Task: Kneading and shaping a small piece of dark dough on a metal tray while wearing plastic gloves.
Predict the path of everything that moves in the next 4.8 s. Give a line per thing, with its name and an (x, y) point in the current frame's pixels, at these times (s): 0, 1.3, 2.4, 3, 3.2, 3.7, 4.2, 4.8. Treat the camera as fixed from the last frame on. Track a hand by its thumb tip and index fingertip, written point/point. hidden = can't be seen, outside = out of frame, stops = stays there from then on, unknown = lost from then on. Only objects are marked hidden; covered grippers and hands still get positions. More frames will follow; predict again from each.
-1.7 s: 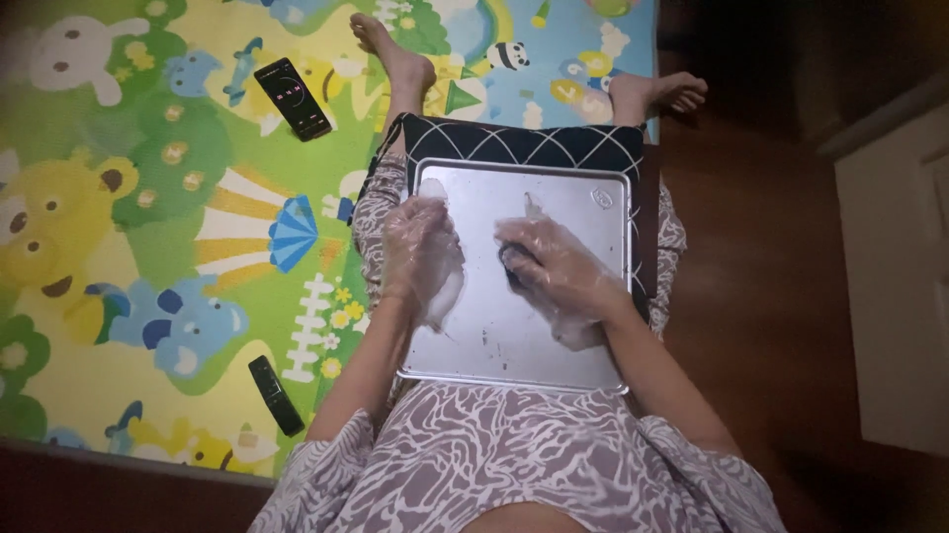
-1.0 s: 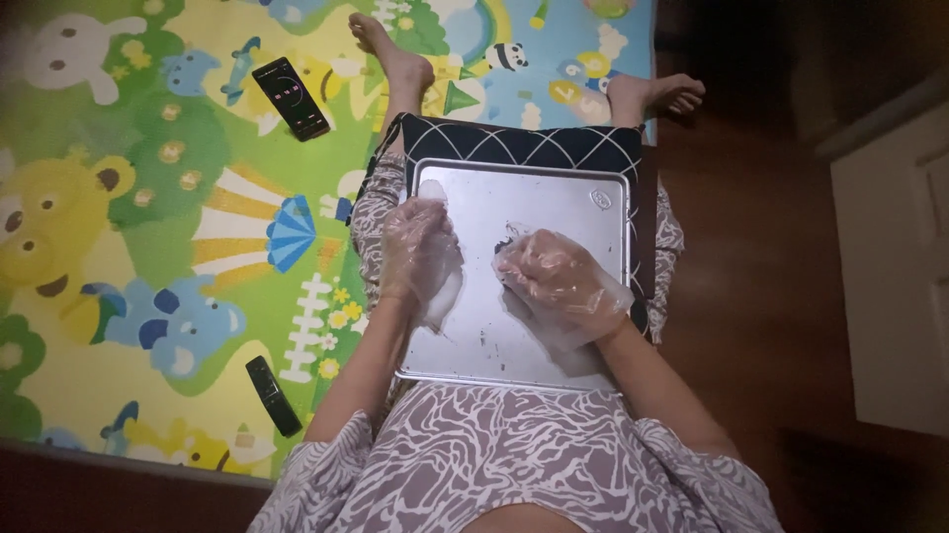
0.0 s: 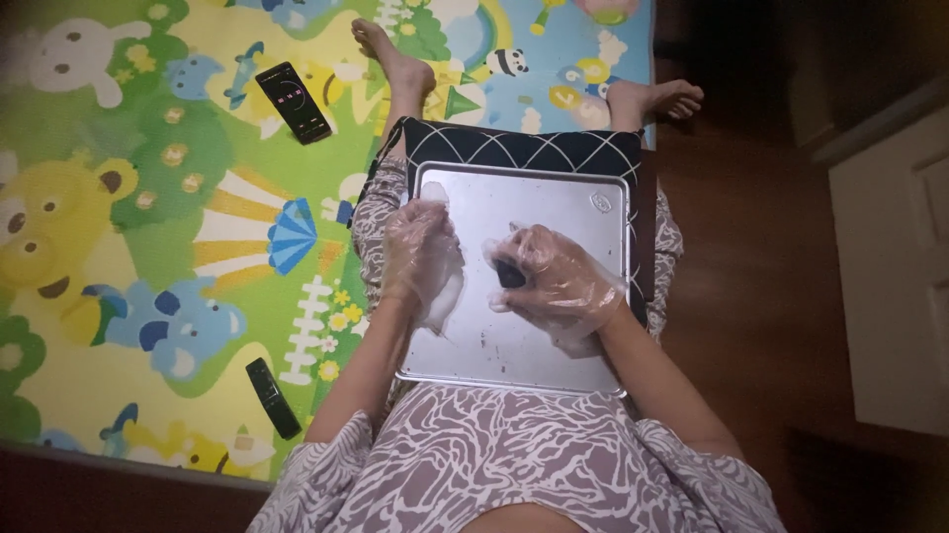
lump of dark dough: (512, 272) (514, 261) (519, 273) (543, 256) (514, 267) (516, 264) (513, 269) (521, 277)
left hand: (445, 208)/(445, 217) (455, 217)/(454, 216) (452, 212)/(448, 218) (451, 214)/(449, 218) (445, 210)/(446, 218) (660, 269)/(650, 255) (451, 285)/(491, 278) (496, 251)/(488, 261)
right hand: (495, 301)/(496, 252) (513, 275)/(508, 272) (508, 280)/(507, 265) (528, 265)/(508, 245) (521, 268)/(493, 233) (601, 317)/(602, 273) (494, 294)/(482, 238) (504, 289)/(507, 276)

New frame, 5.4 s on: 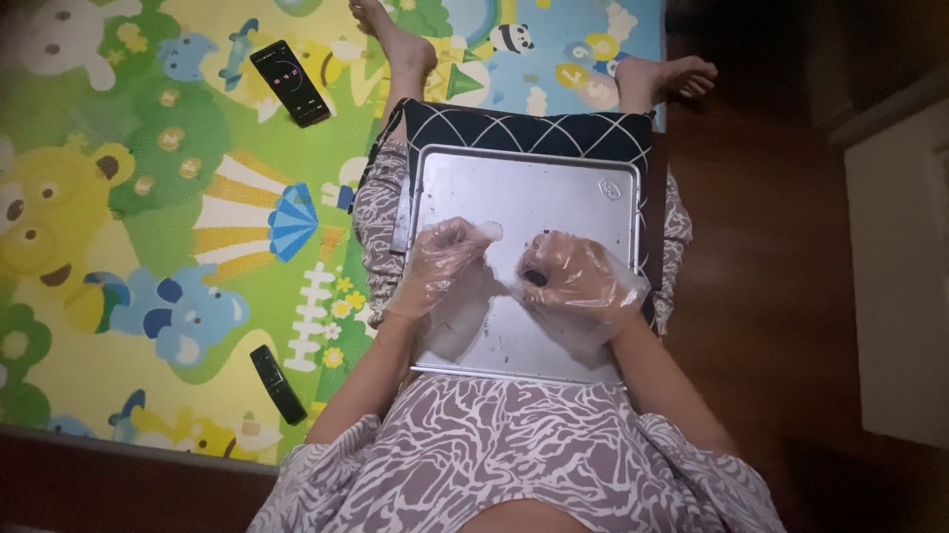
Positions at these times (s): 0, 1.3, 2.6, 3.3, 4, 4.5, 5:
lump of dark dough: (537, 274) (521, 261) (522, 256) (521, 262) (540, 262) (556, 262) (533, 258)
left hand: (495, 238)/(489, 251) (497, 234)/(488, 248) (544, 254)/(528, 248) (548, 269)/(541, 271) (534, 290)/(546, 288) (562, 321)/(554, 321) (517, 307)/(526, 304)
right hand: (519, 286)/(514, 277) (540, 292)/(535, 262) (521, 247)/(514, 189) (533, 304)/(514, 279) (569, 285)/(554, 276) (553, 246)/(539, 230) (552, 288)/(538, 249)

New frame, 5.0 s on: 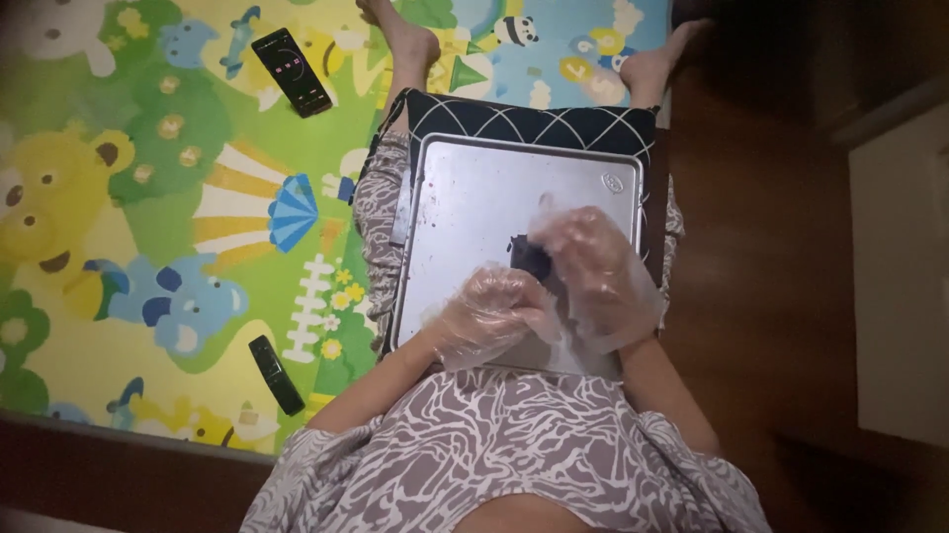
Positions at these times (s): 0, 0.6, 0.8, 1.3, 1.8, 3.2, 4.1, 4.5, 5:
lump of dark dough: (529, 256) (522, 251) (522, 255) (510, 256) hidden (520, 257) (509, 254) (519, 262) (555, 281)
left hand: (512, 305)/(522, 302) (522, 303)/(521, 306) (534, 306)/(531, 315) (564, 301)/(550, 308) (520, 316)/(513, 320) (527, 268)/(530, 252) (543, 285)/(538, 289) (522, 298)/(514, 300) (531, 298)/(538, 303)
right hand: (547, 287)/(534, 247) (574, 281)/(548, 252) (530, 289)/(531, 260) (503, 271)/(502, 252) (554, 242)/(533, 246) (521, 249)/(524, 254) (496, 240)/(488, 254) (504, 264)/(504, 260) (515, 298)/(522, 279)

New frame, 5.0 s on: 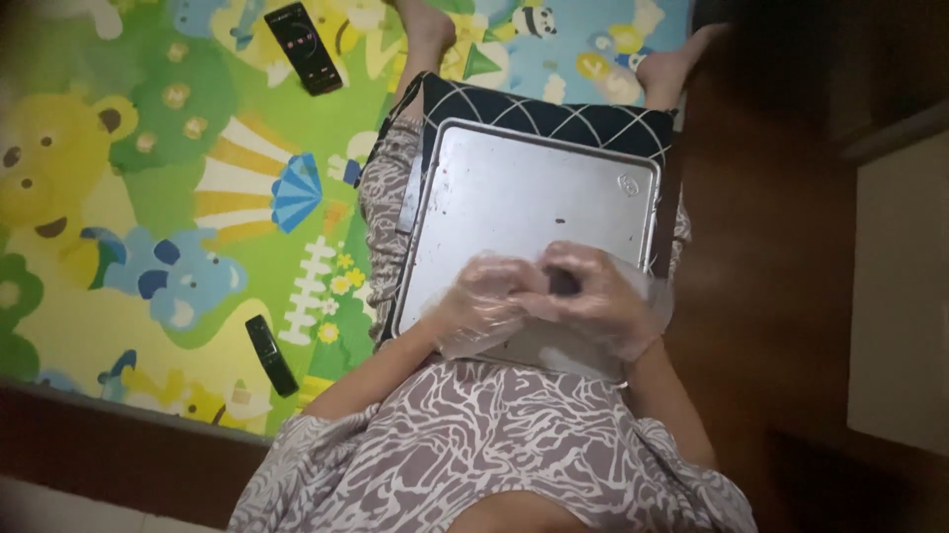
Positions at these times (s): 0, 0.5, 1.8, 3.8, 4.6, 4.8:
lump of dark dough: (562, 280) (558, 247) (558, 235) hidden (516, 251) (522, 253)
left hand: (539, 296)/(546, 302) (563, 286)/(562, 208) (582, 284)/(594, 188) (507, 245)/(526, 230) (530, 171)/(520, 182) (524, 162)/(518, 173)
right hand: (524, 296)/(531, 276) (605, 238)/(584, 208) (669, 195)/(642, 179) (504, 259)/(525, 200) (501, 279)/(483, 238) (502, 280)/(491, 251)

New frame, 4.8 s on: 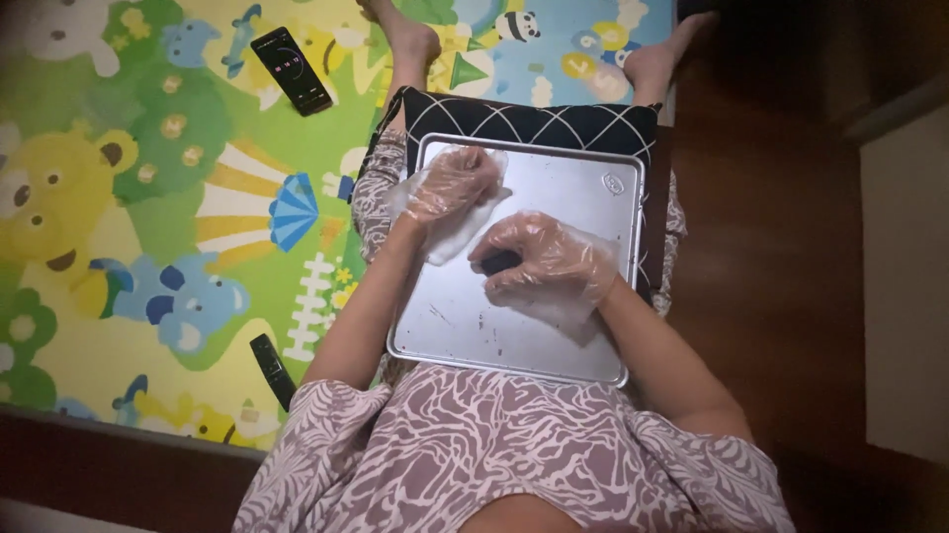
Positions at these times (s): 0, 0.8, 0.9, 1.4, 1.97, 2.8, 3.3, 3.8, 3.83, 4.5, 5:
lump of dark dough: (501, 262) (531, 284) (532, 284) (502, 261) (512, 255) (505, 254) (502, 277) (516, 284) (518, 282) (502, 258) (507, 264)
left hand: (500, 172)/(495, 183) (494, 174)/(490, 181) (492, 171)/(489, 182) (503, 174)/(502, 187) (454, 195)/(480, 175) (501, 174)/(500, 184) (487, 170)/(487, 179) (503, 182)/(502, 188) (502, 183)/(502, 189) (495, 175)/(498, 184) (489, 173)/(491, 179)
right hand: (482, 290)/(471, 261) (496, 285)/(500, 291) (499, 282)/(506, 291) (499, 246)/(483, 239) (523, 219)/(517, 231) (494, 274)/(479, 239) (484, 304)/(476, 283) (496, 311)/(488, 297) (497, 311)/(490, 297) (505, 261)/(490, 249) (480, 271)/(492, 252)

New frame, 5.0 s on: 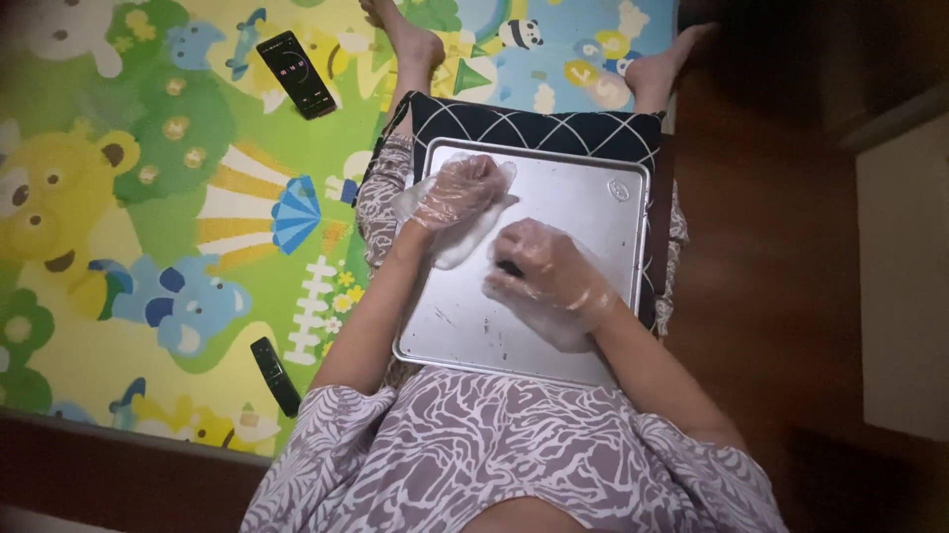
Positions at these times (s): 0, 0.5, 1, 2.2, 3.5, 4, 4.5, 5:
lump of dark dough: (512, 268) (532, 270) (540, 264) (538, 268) (529, 238) (527, 254) (526, 268) (558, 248)
left hand: (495, 178)/(496, 184) (495, 179)/(489, 173) (499, 177)/(497, 186) (477, 175)/(482, 167) (572, 218)/(555, 211) (505, 258)/(499, 255) (531, 219)/(524, 214) (538, 206)/(526, 209)
right hand: (486, 275)/(498, 256) (555, 213)/(517, 206) (547, 260)/(518, 198) (572, 272)/(551, 258) (602, 187)/(587, 114) (498, 231)/(498, 215) (514, 287)/(522, 269) (524, 264)/(524, 251)

